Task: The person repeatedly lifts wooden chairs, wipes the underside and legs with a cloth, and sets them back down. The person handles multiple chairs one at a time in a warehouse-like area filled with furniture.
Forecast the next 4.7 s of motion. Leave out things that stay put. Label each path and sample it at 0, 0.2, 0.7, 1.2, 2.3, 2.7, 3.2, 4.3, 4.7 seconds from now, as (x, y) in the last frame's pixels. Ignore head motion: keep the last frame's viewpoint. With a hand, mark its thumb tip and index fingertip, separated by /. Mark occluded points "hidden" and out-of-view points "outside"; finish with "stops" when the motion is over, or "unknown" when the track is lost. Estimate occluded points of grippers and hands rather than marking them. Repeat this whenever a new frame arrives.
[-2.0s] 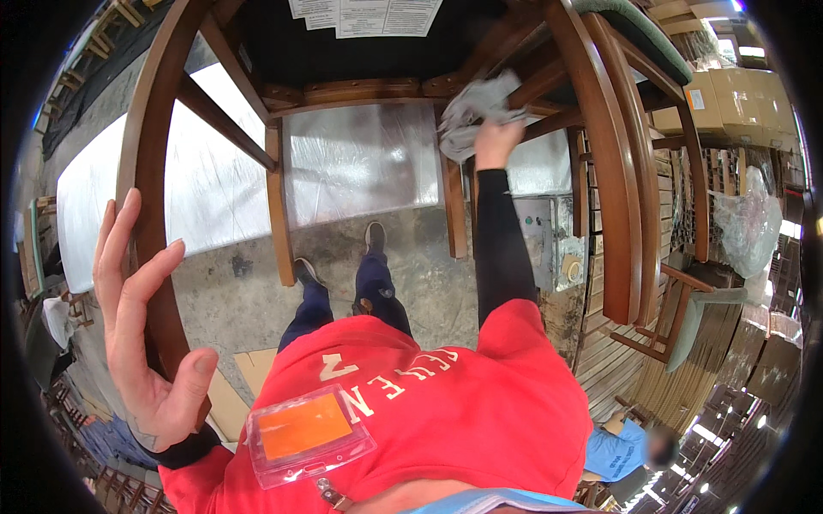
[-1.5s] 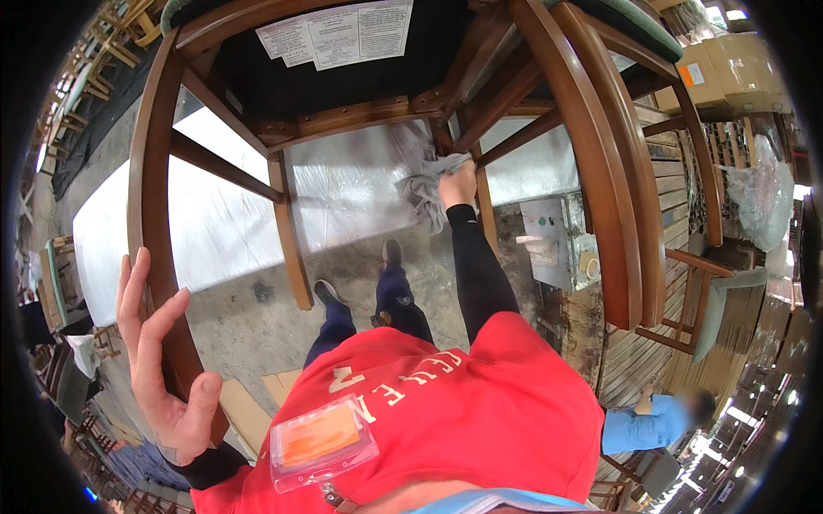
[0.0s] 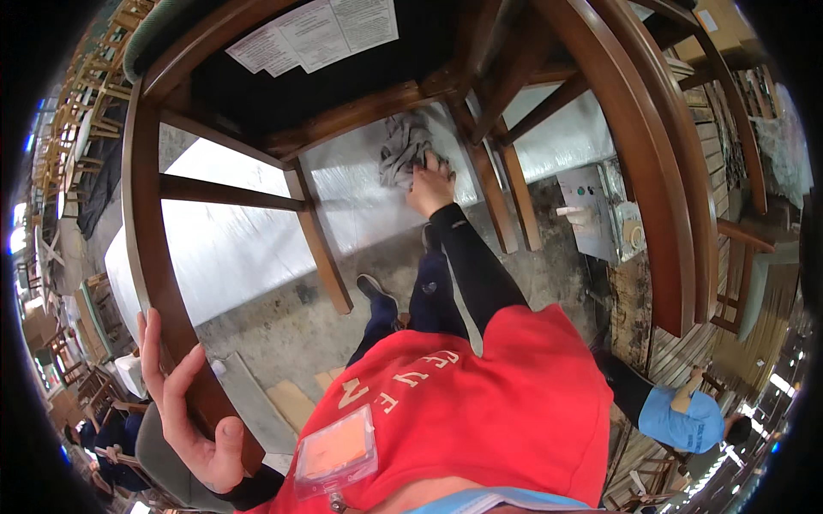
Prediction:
gray wiping cloth: (403, 146) (402, 139) (441, 92) (436, 109) (447, 63) (399, 32) (139, 65) (262, 115) (233, 115)
left hand: (233, 424)/(197, 353) (235, 420)/(198, 346) (229, 413)/(191, 340) (233, 416)/(198, 343) (230, 407)/(202, 346) (230, 400)/(207, 348) (221, 397)/(208, 349) (218, 394)/(220, 346) (217, 395)/(221, 348)
right hand: (412, 175)/(420, 147) (400, 167)/(405, 139) (452, 94)/(464, 104) (424, 109)/(426, 114) (470, 50)/(485, 53) (427, 8)/outside (174, 98)/(151, 84) (265, 136)/(261, 115) (226, 135)/(228, 110)

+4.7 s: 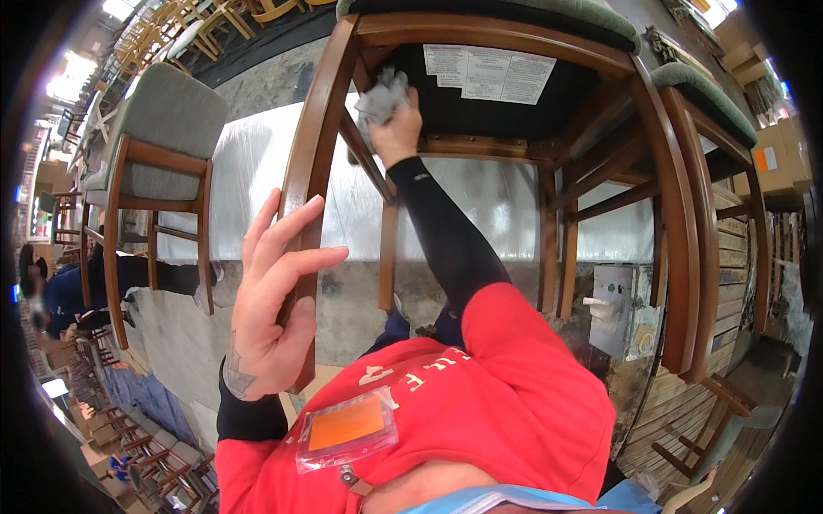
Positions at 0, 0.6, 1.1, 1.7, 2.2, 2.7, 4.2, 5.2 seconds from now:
gray wiping cloth: (381, 99) (369, 67) (362, 87) (397, 178) (367, 173) (484, 177) (404, 146) (525, 158)
left hand: (290, 311)/(338, 266) (292, 315)/(338, 265) (293, 317)/(330, 278) (302, 320)/(333, 285) (293, 314)/(330, 280) (290, 321)/(341, 278) (288, 314)/(319, 291) (292, 316)/(327, 293)
right hand: (366, 111)/(377, 93) (346, 95)/(363, 68) (354, 129)/(337, 121) (418, 181)/(410, 173) (391, 179)/(374, 167) (514, 180)/(519, 173) (411, 153)/(410, 136) (529, 167)/(532, 147)

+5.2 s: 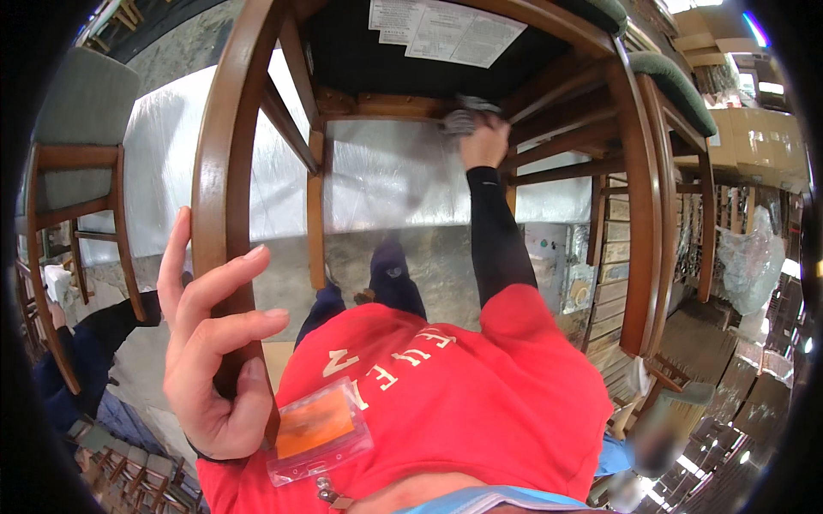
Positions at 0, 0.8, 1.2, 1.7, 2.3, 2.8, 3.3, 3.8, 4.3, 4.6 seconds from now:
gray wiping cloth: (465, 120) (477, 119) (476, 116) (452, 124) (355, 112) (333, 101) (333, 115) (334, 124) (332, 125) (370, 116)
left hand: (239, 361)/(275, 333) (236, 365)/(273, 330) (233, 368)/(269, 333) (240, 365)/(267, 336) (235, 360)/(272, 328) (236, 366)/(273, 330) (242, 361)/(289, 324) (243, 369)/(285, 340) (238, 371)/(268, 333) (244, 367)/(277, 332)
right hand: (469, 129)/(474, 109) (474, 124)/(483, 116) (463, 128)/(481, 108) (444, 128)/(454, 125) (336, 130)/(349, 115) (336, 113)/(341, 99) (324, 129)/(331, 101) (321, 135)/(321, 110) (322, 128)/(326, 112) (364, 118)/(369, 109)

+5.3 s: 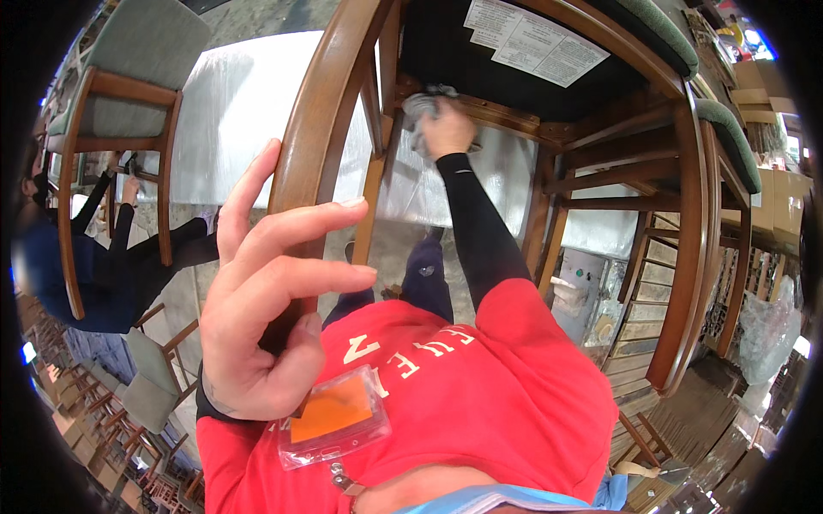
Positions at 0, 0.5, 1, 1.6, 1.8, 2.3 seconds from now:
gray wiping cloth: (426, 111) (431, 107) (396, 89) (405, 100) (431, 110) (451, 109)
left hand: (296, 327)/(344, 290) (293, 329)/(339, 294) (293, 311)/(347, 283) (296, 310)/(343, 279) (292, 310)/(341, 280) (288, 303)/(348, 276)
right hand: (418, 113)/(428, 99) (430, 96)/(439, 84) (397, 92)/(407, 81) (409, 95)/(417, 71) (456, 118)/(457, 102) (470, 103)/(487, 96)

